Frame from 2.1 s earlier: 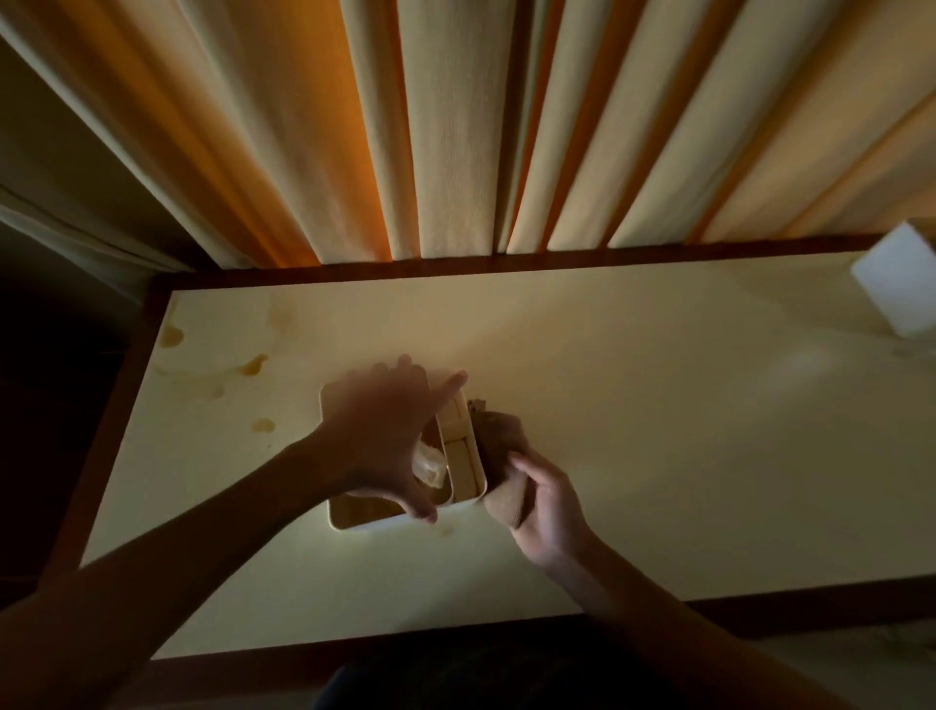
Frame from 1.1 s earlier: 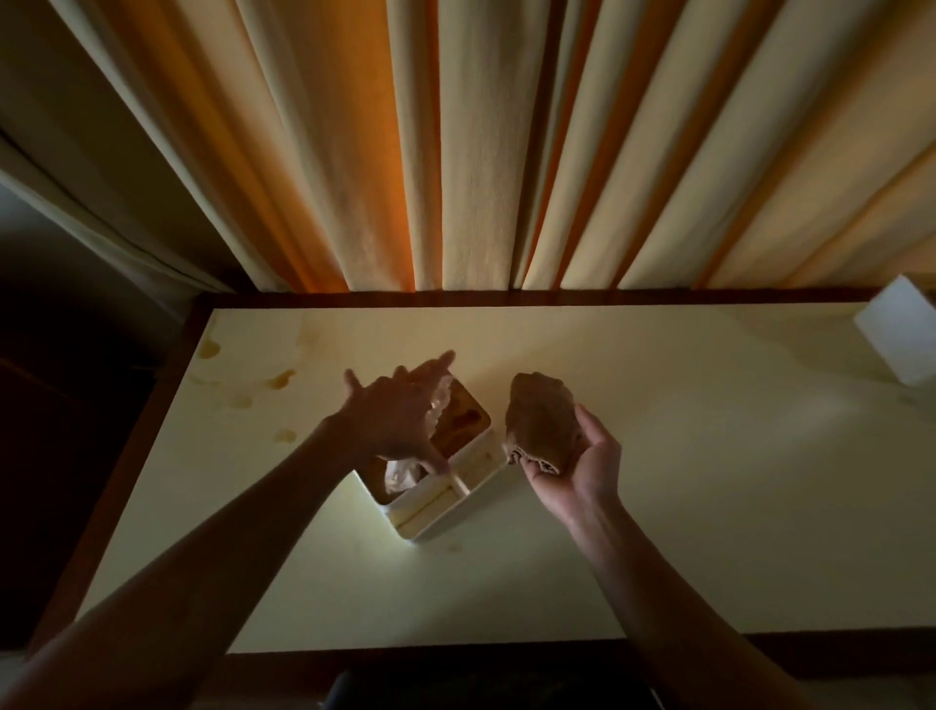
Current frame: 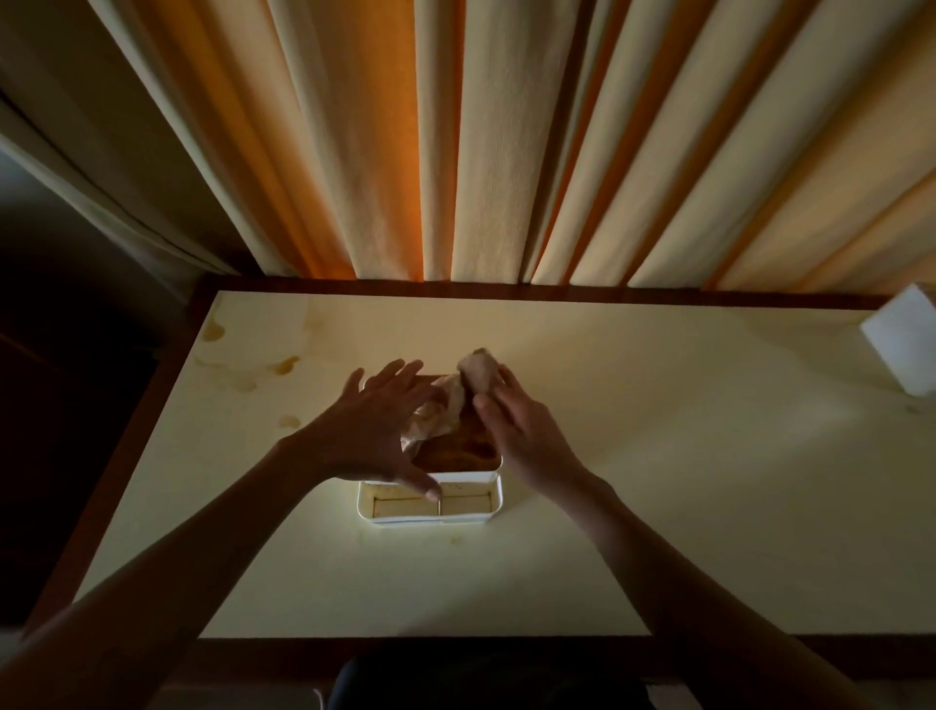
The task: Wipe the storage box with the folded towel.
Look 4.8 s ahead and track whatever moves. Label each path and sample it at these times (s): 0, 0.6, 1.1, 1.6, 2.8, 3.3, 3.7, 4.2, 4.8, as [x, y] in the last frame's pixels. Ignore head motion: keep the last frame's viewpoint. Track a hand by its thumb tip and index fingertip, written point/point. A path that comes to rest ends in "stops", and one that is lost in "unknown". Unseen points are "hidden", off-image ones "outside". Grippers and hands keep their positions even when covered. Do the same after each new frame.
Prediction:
white storage box with wooden lid: [431, 454] [426, 450] [432, 442] [434, 443] [436, 434] [445, 434] [443, 410] [439, 418] [460, 430]
brown towel: [480, 376] [472, 397] [473, 395] [478, 402] [471, 379] [526, 425] [556, 422] [524, 464] [547, 457]
left hand: [440, 492]/[435, 381] [436, 489]/[440, 385] [442, 483]/[434, 381] [444, 484]/[436, 381] [454, 474]/[430, 372] [466, 465]/[430, 357] [482, 433]/[412, 334] [435, 474]/[360, 376] [438, 500]/[384, 427]
right hand: [475, 393]/[462, 386] [442, 460]/[467, 393] [444, 471]/[475, 400] [441, 478]/[480, 409] [450, 411]/[477, 365] [489, 431]/[496, 413] [589, 410]/[574, 391] [541, 451]/[527, 441] [551, 441]/[544, 441]

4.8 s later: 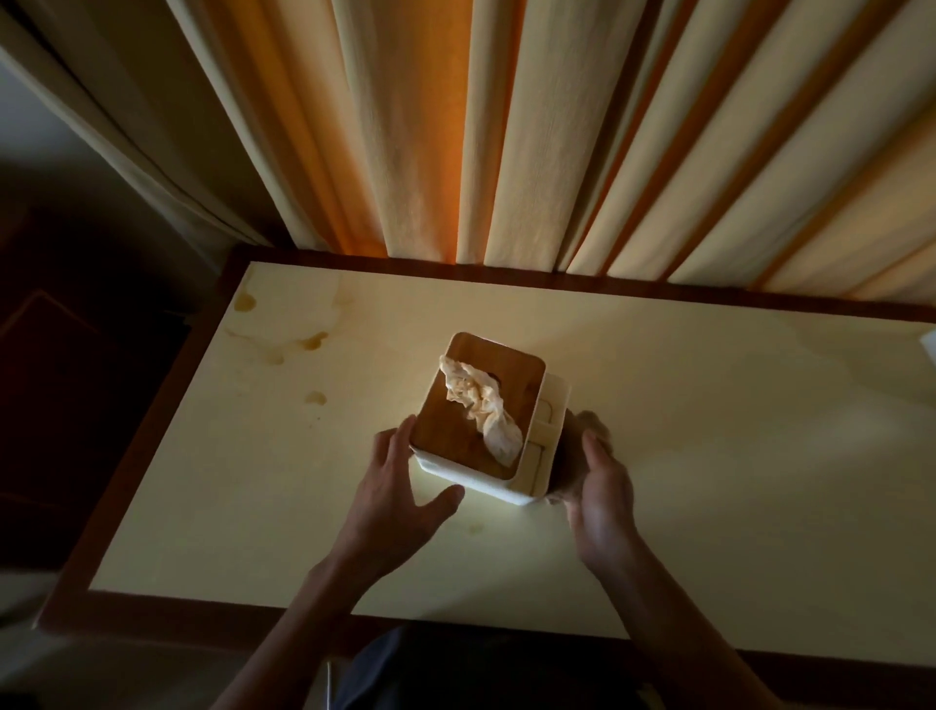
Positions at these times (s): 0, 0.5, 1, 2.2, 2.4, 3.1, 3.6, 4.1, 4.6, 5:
white storage box with wooden lid: [488, 420] [507, 429] [510, 419] stops
brown towel: [575, 454] [592, 420] [597, 439] [537, 389] [539, 399] [525, 362] [541, 444] [548, 452] [565, 453] [565, 450]
crumpled white tissue: [481, 407] [481, 407] [517, 420] [494, 415] stops
left hand: [463, 489]/[411, 411] [436, 483]/[430, 425] [532, 426]/[502, 393] [501, 497]/[462, 366] [499, 498]/[460, 366] [500, 496]/[456, 361] [501, 496]/[452, 364] [499, 497]/[455, 363] [511, 496]/[461, 366] [515, 493]/[459, 366]
right hand: [581, 438]/[573, 437] [607, 403]/[584, 401] [614, 427]/[592, 427] [527, 442]/[521, 397] [532, 454]/[520, 407] [526, 396]/[513, 358] [516, 524]/[530, 440] [583, 459]/[581, 423] [561, 500]/[562, 506] [525, 492]/[553, 488]

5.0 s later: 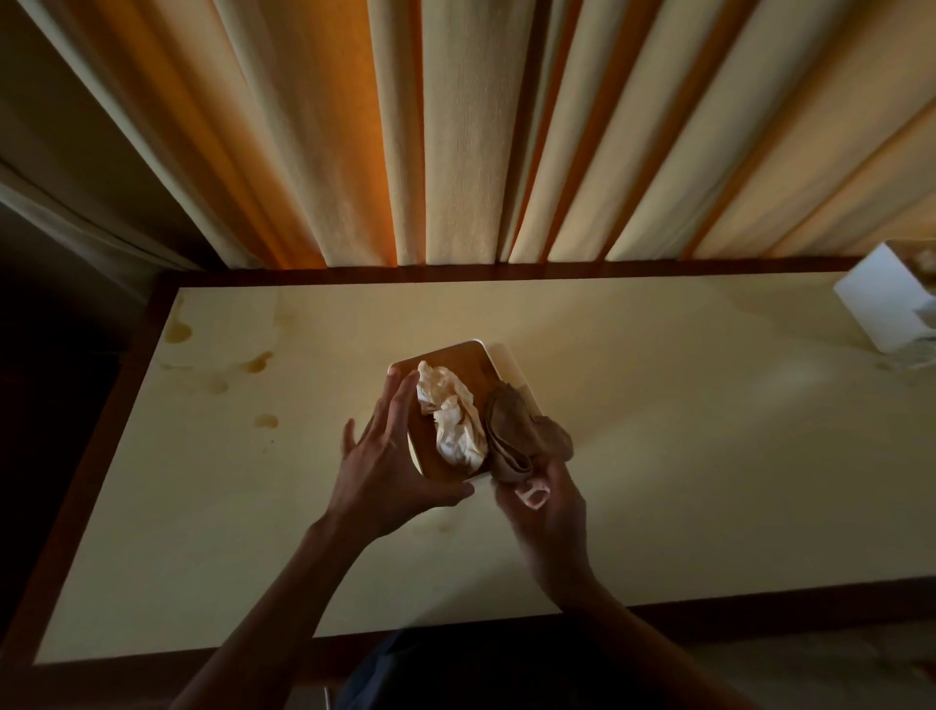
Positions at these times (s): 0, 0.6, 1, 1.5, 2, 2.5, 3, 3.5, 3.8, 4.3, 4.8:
white storage box with wooden lid: [459, 417] [467, 416] [462, 421] [462, 421] [473, 422] stops
brown towel: [522, 436] [581, 447] [572, 434] [567, 435] [624, 424] [565, 420] [549, 409] [555, 421] [577, 417] [538, 408] [540, 398]
crumpled white tissue: [452, 416] [452, 416] [465, 422] [468, 419] [484, 415] [484, 415] [496, 412] [487, 406] [496, 414] [485, 409] [486, 406]
left hand: [477, 487]/[408, 369] [481, 486]/[416, 367] [475, 410]/[477, 397] [486, 408]/[483, 391] [451, 479]/[449, 343] [481, 448]/[419, 356] [462, 417]/[462, 412] [479, 425]/[469, 369] [481, 427]/[495, 403] [468, 428]/[470, 399] [466, 425]/[468, 400]
right hand: [489, 484]/[515, 475] [612, 435]/[587, 424] [588, 403]/[577, 393] [585, 384]/[565, 391] [591, 430]/[597, 445] [555, 422]/[554, 421] [506, 424]/[506, 408] [520, 409]/[520, 367] [564, 401]/[561, 402] [526, 453]/[515, 438] [531, 440]/[526, 422]

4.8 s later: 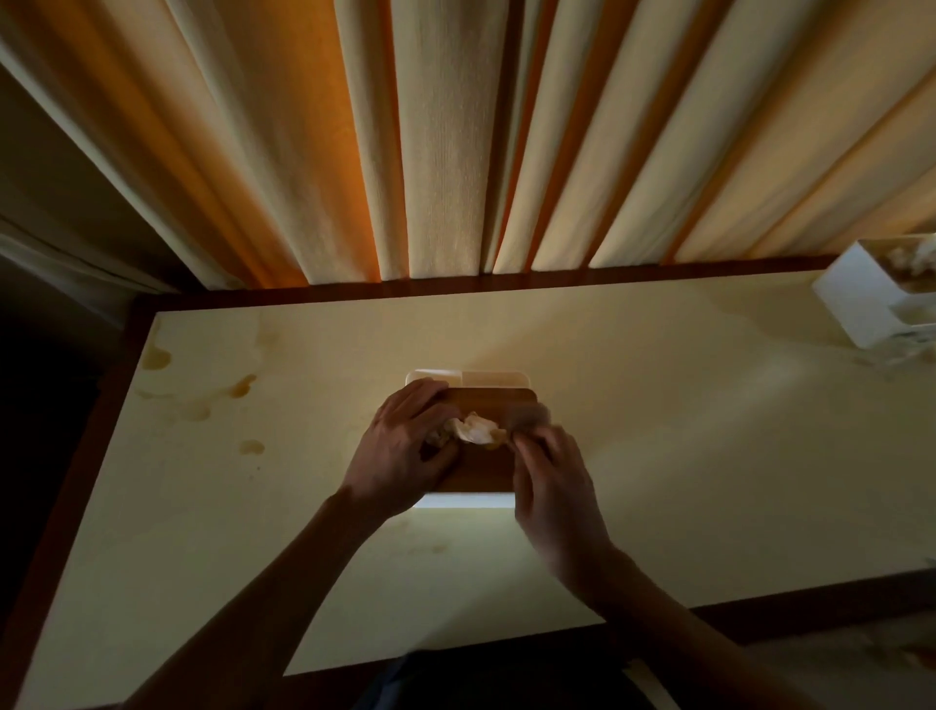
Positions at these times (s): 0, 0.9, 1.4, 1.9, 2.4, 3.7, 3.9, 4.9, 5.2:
white storage box with wooden lid: [471, 442] [467, 437] [463, 432] [467, 431] [442, 443] [442, 443] [442, 443] [431, 435] [444, 453]
brown towel: [528, 423] [543, 458] [479, 473] [566, 473] [571, 528] stops
crumpled white tissue: [474, 429] [470, 426] [470, 426] [470, 426] [475, 419] [412, 448] stops
left hand: [456, 444]/[456, 417] [447, 508]/[436, 378] [464, 487]/[412, 385] [456, 499]/[417, 376] [478, 436]/[473, 402] [343, 415]/[337, 418] [347, 440]/[339, 449] [338, 431]/[364, 430] [381, 413]/[375, 405]
right hand: [522, 456]/[516, 438] [547, 480]/[545, 444] [427, 537]/[418, 496] [571, 471]/[568, 467] [502, 422]/[488, 399] [537, 416]/[535, 463] [523, 418]/[514, 425] [514, 446]/[507, 445] [518, 433]/[511, 422]

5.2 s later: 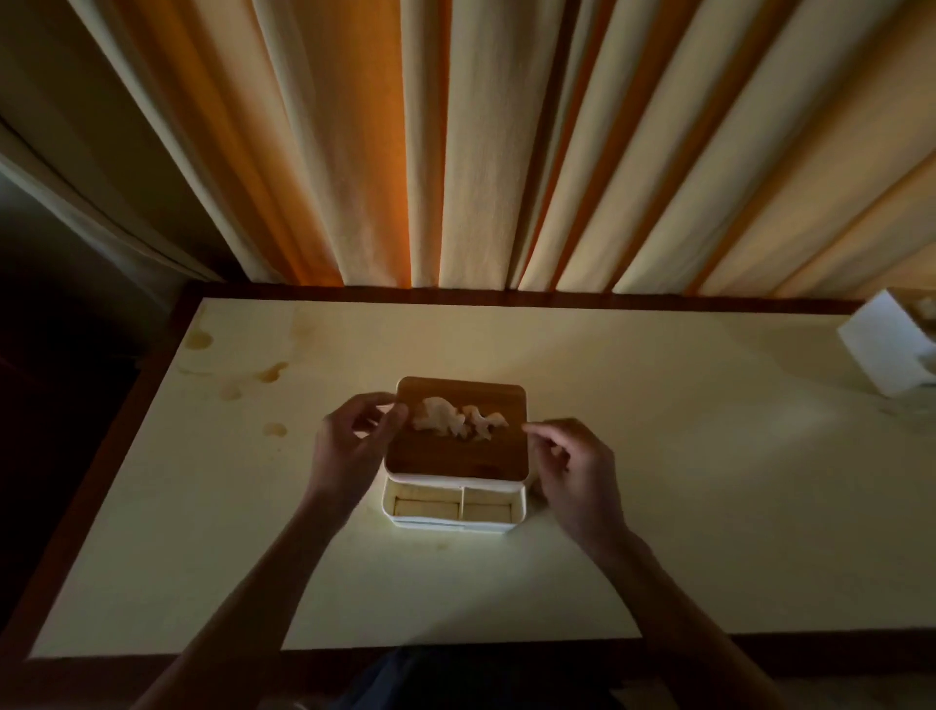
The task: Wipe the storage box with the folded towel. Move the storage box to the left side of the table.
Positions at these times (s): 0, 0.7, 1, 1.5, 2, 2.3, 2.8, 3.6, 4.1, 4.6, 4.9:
brown towel: [576, 507] [576, 507] [576, 507] [576, 507] [648, 519] [718, 540] [932, 482] [890, 514] [873, 498] [861, 491] [858, 490]
crumpled white tissue: [458, 419] [460, 419] [462, 419] [485, 421] [459, 419] stops
left hand: [403, 405]/[397, 397] [441, 417]/[447, 403] [440, 425]/[441, 393] [484, 413]/[479, 404] [607, 526]/[609, 508] [630, 551]/[620, 533] [687, 429]/[690, 422] [707, 541]/[693, 537] [674, 477]/[675, 488] [675, 459]/[669, 471] [676, 457]/[655, 455]
right hand: [531, 438]/[525, 427] [488, 415]/[487, 408] [483, 414]/[489, 396] [590, 462]/[591, 447] [609, 540]/[612, 507] [661, 554]/[671, 541] [764, 443]/[757, 441] [771, 536]/[764, 533] [739, 475]/[733, 477] [740, 473]/[733, 474] [732, 471]/[733, 476]

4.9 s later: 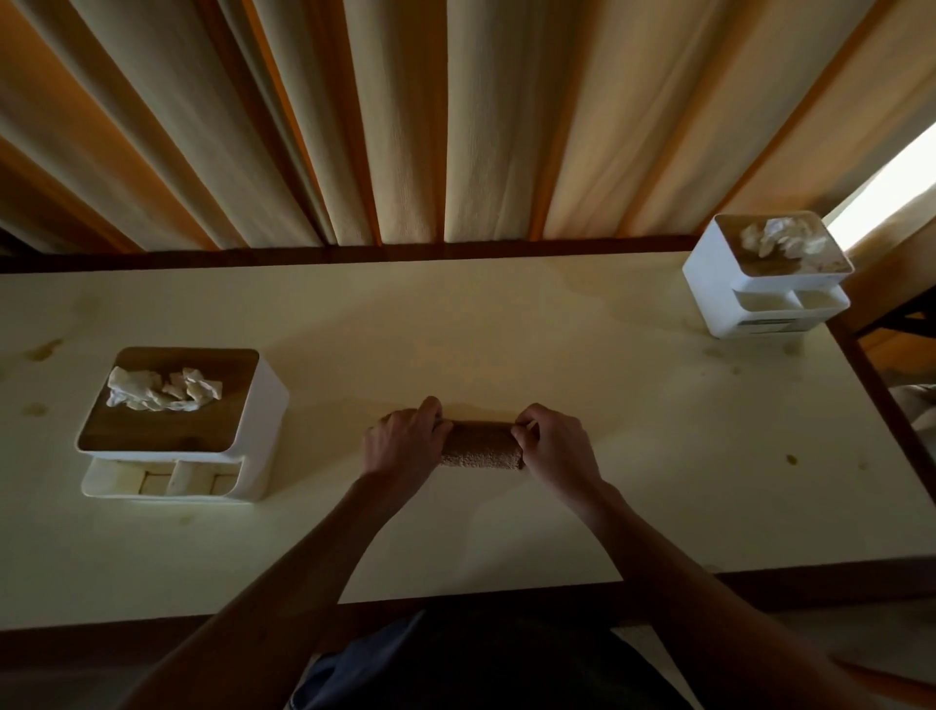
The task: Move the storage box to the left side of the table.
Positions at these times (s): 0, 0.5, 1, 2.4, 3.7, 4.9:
white storage box with wooden lid: [181, 422] [181, 422] [181, 422] [181, 422] [181, 422] [167, 438]
brown towel: [481, 445] [478, 445] [469, 456] [479, 467] [146, 500] [93, 483]
left hand: [448, 415]/[434, 414] [445, 454]/[439, 431] [444, 491]/[445, 433] [466, 437]/[464, 447] [84, 429]/[92, 417] [140, 488]/[156, 345]
right hand: [515, 425]/[518, 430] [508, 449]/[510, 426] [491, 487]/[492, 456] [485, 471]/[487, 462] [234, 475]/[225, 461] [157, 495]/[165, 500]

